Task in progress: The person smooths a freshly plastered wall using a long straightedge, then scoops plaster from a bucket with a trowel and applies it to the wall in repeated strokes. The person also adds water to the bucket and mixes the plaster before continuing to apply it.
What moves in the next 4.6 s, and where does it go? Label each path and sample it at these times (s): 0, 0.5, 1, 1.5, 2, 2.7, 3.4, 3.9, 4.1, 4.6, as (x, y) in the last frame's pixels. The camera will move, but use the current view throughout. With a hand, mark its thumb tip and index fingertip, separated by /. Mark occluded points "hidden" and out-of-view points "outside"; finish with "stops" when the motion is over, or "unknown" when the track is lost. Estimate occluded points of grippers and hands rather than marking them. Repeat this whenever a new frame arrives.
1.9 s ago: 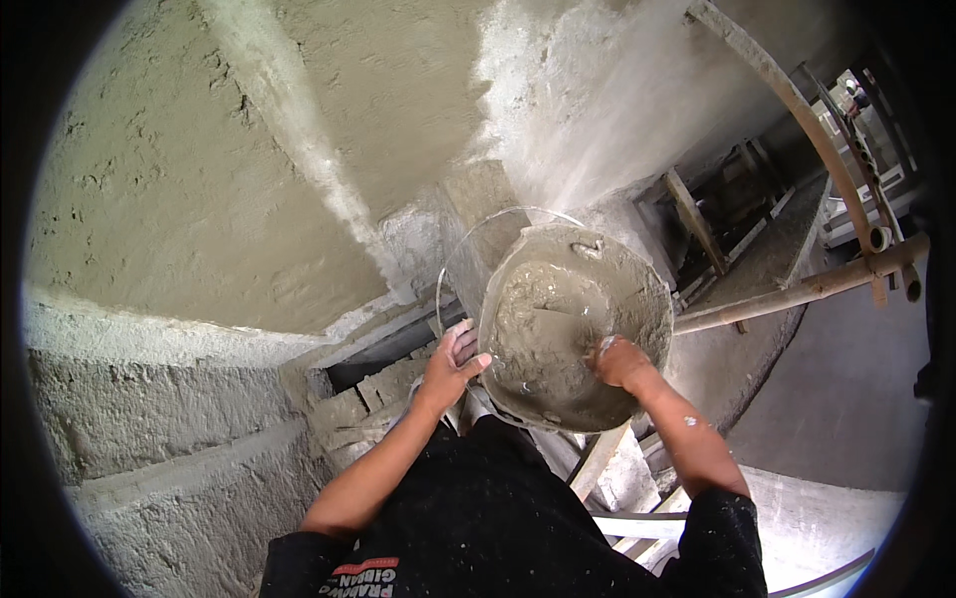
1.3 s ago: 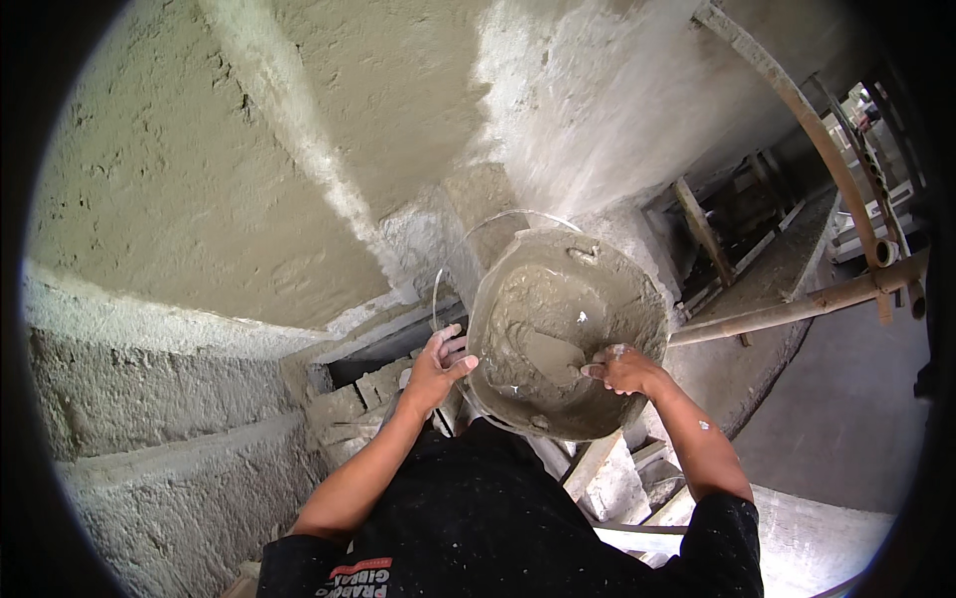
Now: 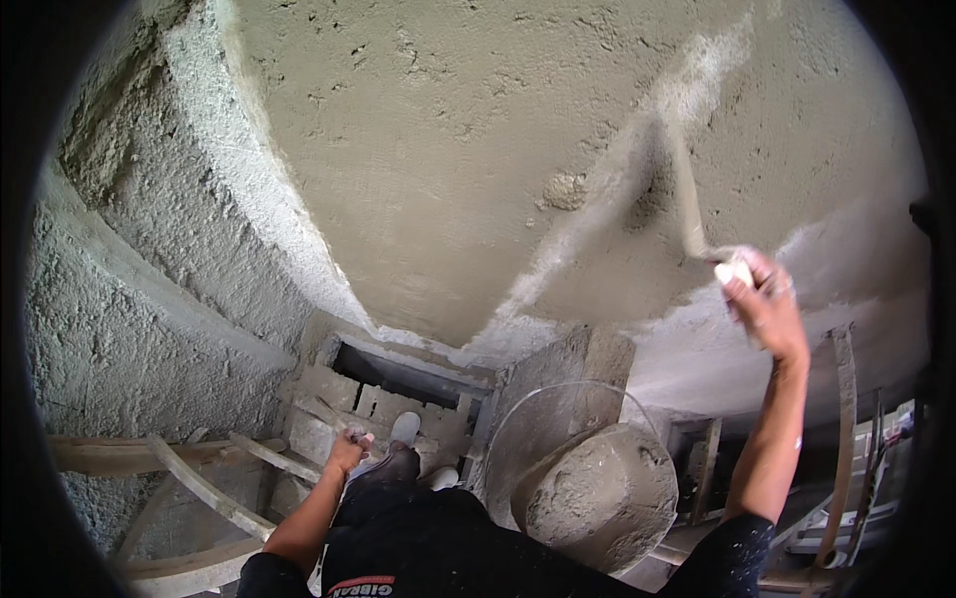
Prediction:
pointed trowel with wooden handle: (690, 217) (599, 235) (651, 153) (617, 184) (594, 227) (666, 427) (597, 490) (576, 505) (621, 483) (572, 505)
left hand: (369, 438)/(365, 433) (376, 426)/(373, 424) (385, 430)/(381, 425) (390, 423)/(388, 419) (386, 428)/(383, 426) (508, 472)/(506, 443) (527, 498)/(526, 462) stops
right hand: (722, 282)/(716, 268) (620, 281)/(635, 267) (689, 212)/(707, 203) (625, 244)/(615, 258) (595, 283)/(602, 278) (675, 480)/(682, 484) (601, 505)/(608, 506) (577, 520)/(587, 520) (613, 507)/(619, 514) (587, 529)/(592, 524)

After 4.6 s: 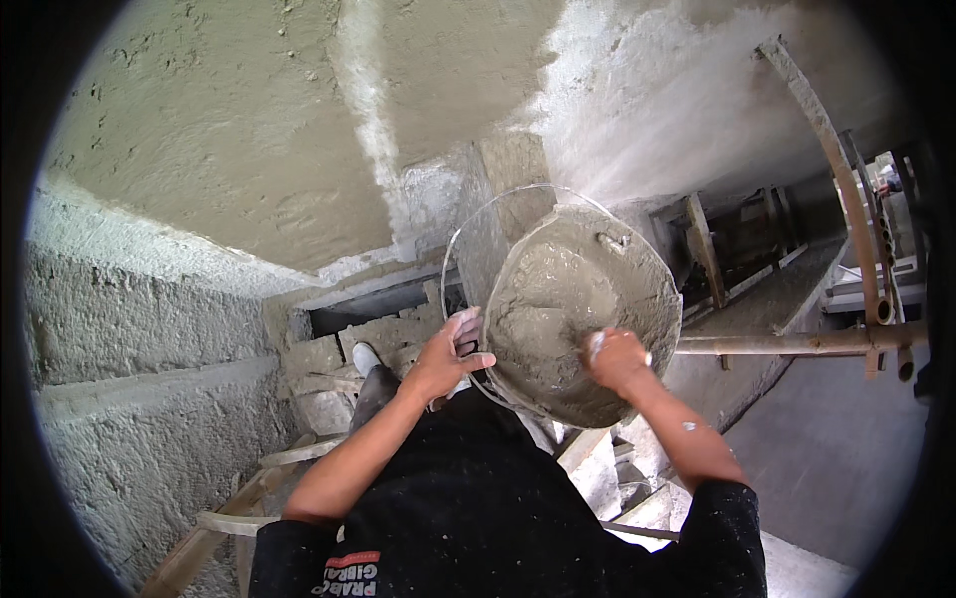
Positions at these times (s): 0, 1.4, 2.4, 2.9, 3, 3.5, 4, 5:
pointed trowel with wooden handle: (565, 335) (587, 281) (553, 358) (559, 337) (558, 330) (585, 277) (348, 262) (393, 196)
left hand: (495, 360)/(476, 312) (503, 359)/(482, 311) (495, 357)/(474, 311) (499, 356)/(474, 309) (497, 356)/(472, 310) (383, 351)/(371, 336) (339, 401)/(334, 396) (339, 412)/(336, 408)
right hand: (594, 355)/(599, 346) (608, 313)/(616, 316) (574, 379)/(584, 368) (590, 362)/(599, 359) (585, 361)/(592, 366) (623, 330)/(645, 311) (382, 261)/(387, 238) (395, 206)/(402, 193)

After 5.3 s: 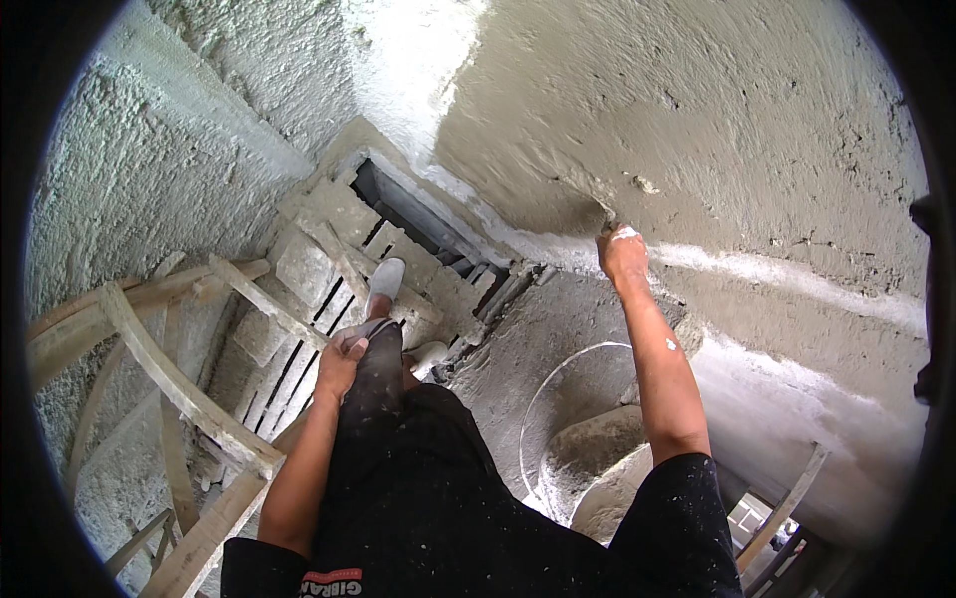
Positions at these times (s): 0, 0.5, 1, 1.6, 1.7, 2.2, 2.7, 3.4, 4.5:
pointed trowel with wooden handle: (602, 214) (653, 192) (648, 481) (560, 470) (556, 474) (652, 480) (562, 259) (580, 228) (585, 166)
left hand: (364, 342)/(359, 332) (372, 334)/(366, 323) (544, 424)/(558, 380) (571, 466)/(590, 422) (570, 466)/(591, 422) (532, 405)/(535, 375) (415, 343)/(410, 322) (367, 338)/(363, 329) (371, 333)/(365, 321)
right hand: (604, 238)/(614, 235) (661, 253)/(671, 244) (649, 507)/(656, 505) (564, 494)/(569, 487) (565, 499)/(571, 494) (647, 515)/(650, 514) (586, 311)/(601, 296) (610, 271)/(616, 263) (588, 206)/(602, 208)

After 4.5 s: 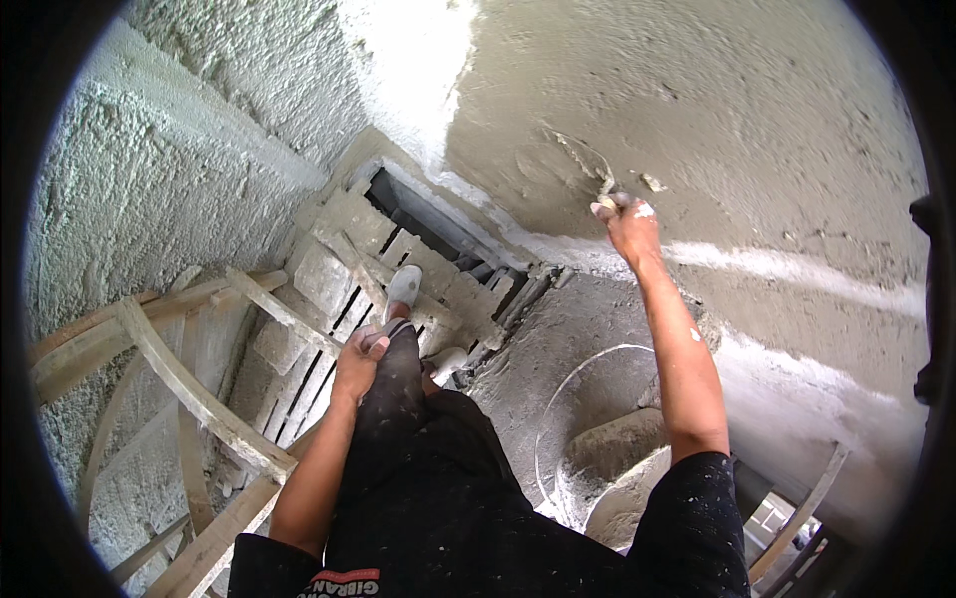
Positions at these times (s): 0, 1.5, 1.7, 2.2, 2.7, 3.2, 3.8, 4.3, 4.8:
pointed trowel with wooden handle: (592, 166) (597, 490) (643, 493) (751, 421) (396, 145) outside hidden hidden outside
left hand: (385, 341)/(379, 329) (585, 471)/(602, 428) (575, 460)/(595, 423) (538, 389)/(537, 355) (401, 338)/(392, 311) (421, 321)/(415, 299) (414, 322)/(406, 302) (399, 332)/(393, 311) (406, 328)/(400, 306)
right hand: (597, 207)/(612, 208) (605, 516)/(605, 519) (637, 525)/(633, 535) (732, 483)/(753, 474) (738, 249)/(686, 170) outside/(787, 25) unknown

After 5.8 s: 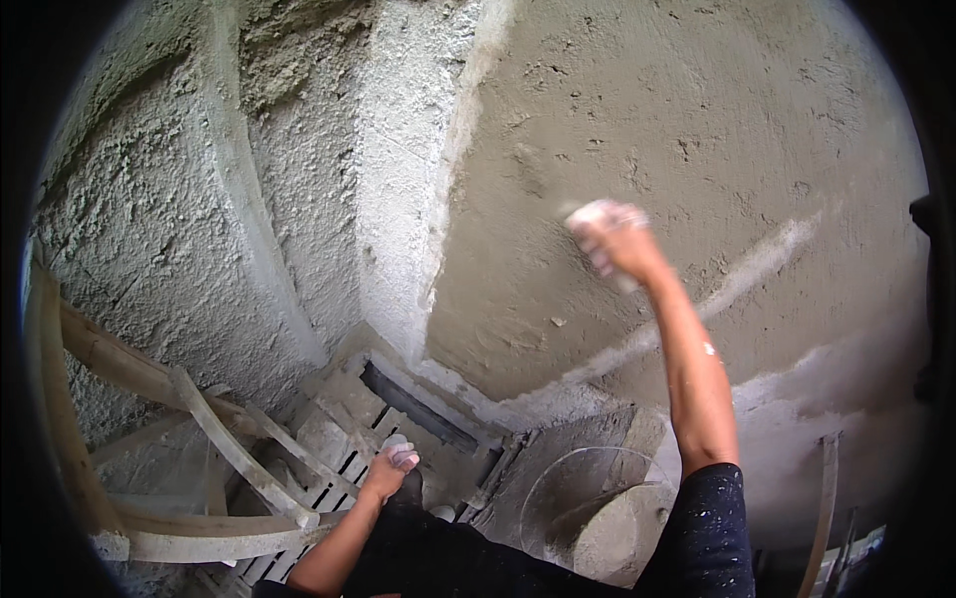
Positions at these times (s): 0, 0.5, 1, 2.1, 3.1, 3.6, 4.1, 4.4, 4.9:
pointed trowel with wooden handle: (577, 217) (516, 218) (594, 199) (616, 559) (585, 576) (577, 584) (566, 560) (604, 538) (602, 550)
left hand: (413, 461)/(410, 447) (432, 455)/(428, 444) (432, 455)/(428, 445) (562, 544)/(574, 497) (561, 545)/(570, 496) (563, 546)/(574, 496) (564, 541)/(575, 493) (567, 540)/(581, 492) (554, 537)/(570, 492)
right hand: (581, 237)/(578, 236) (548, 246)/(563, 234) (625, 244)/(643, 232) (622, 576)/(625, 571) (603, 582)/(603, 573) (596, 581)/(596, 590) (586, 565)/(580, 574) (620, 563)/(620, 565) (594, 562)/(602, 561)

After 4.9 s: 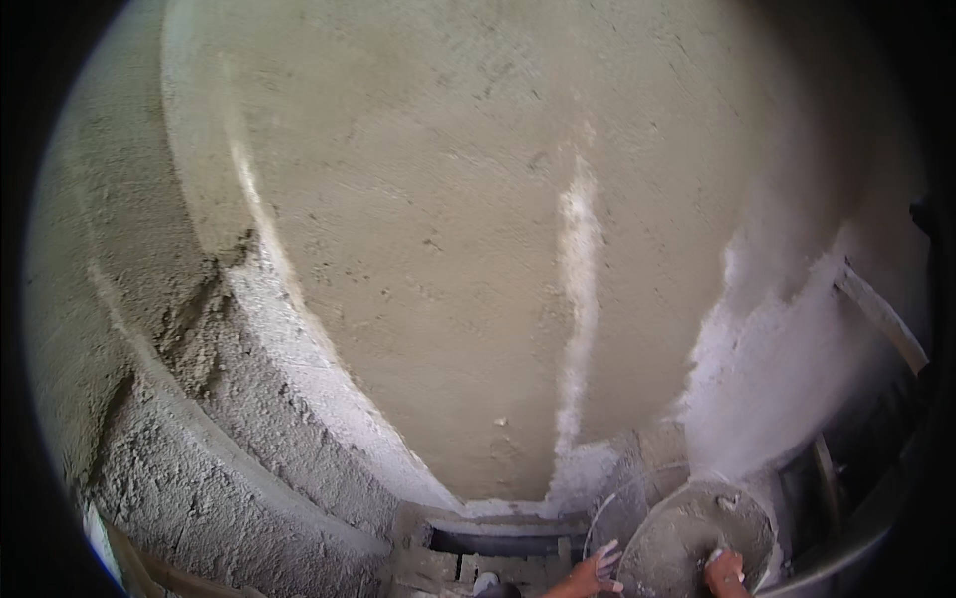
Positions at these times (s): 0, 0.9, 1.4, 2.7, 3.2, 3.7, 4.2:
pointed trowel with wooden handle: (708, 556) (698, 586) outside stops
left hand: (621, 587)/(618, 541) (631, 593)/(631, 534) (617, 592)/(615, 534) (593, 571)/(589, 533) (595, 572)/(589, 533) (606, 581)/(608, 536) (614, 585)/(609, 539)
right hand: (703, 573)/(712, 566) outside outside unknown

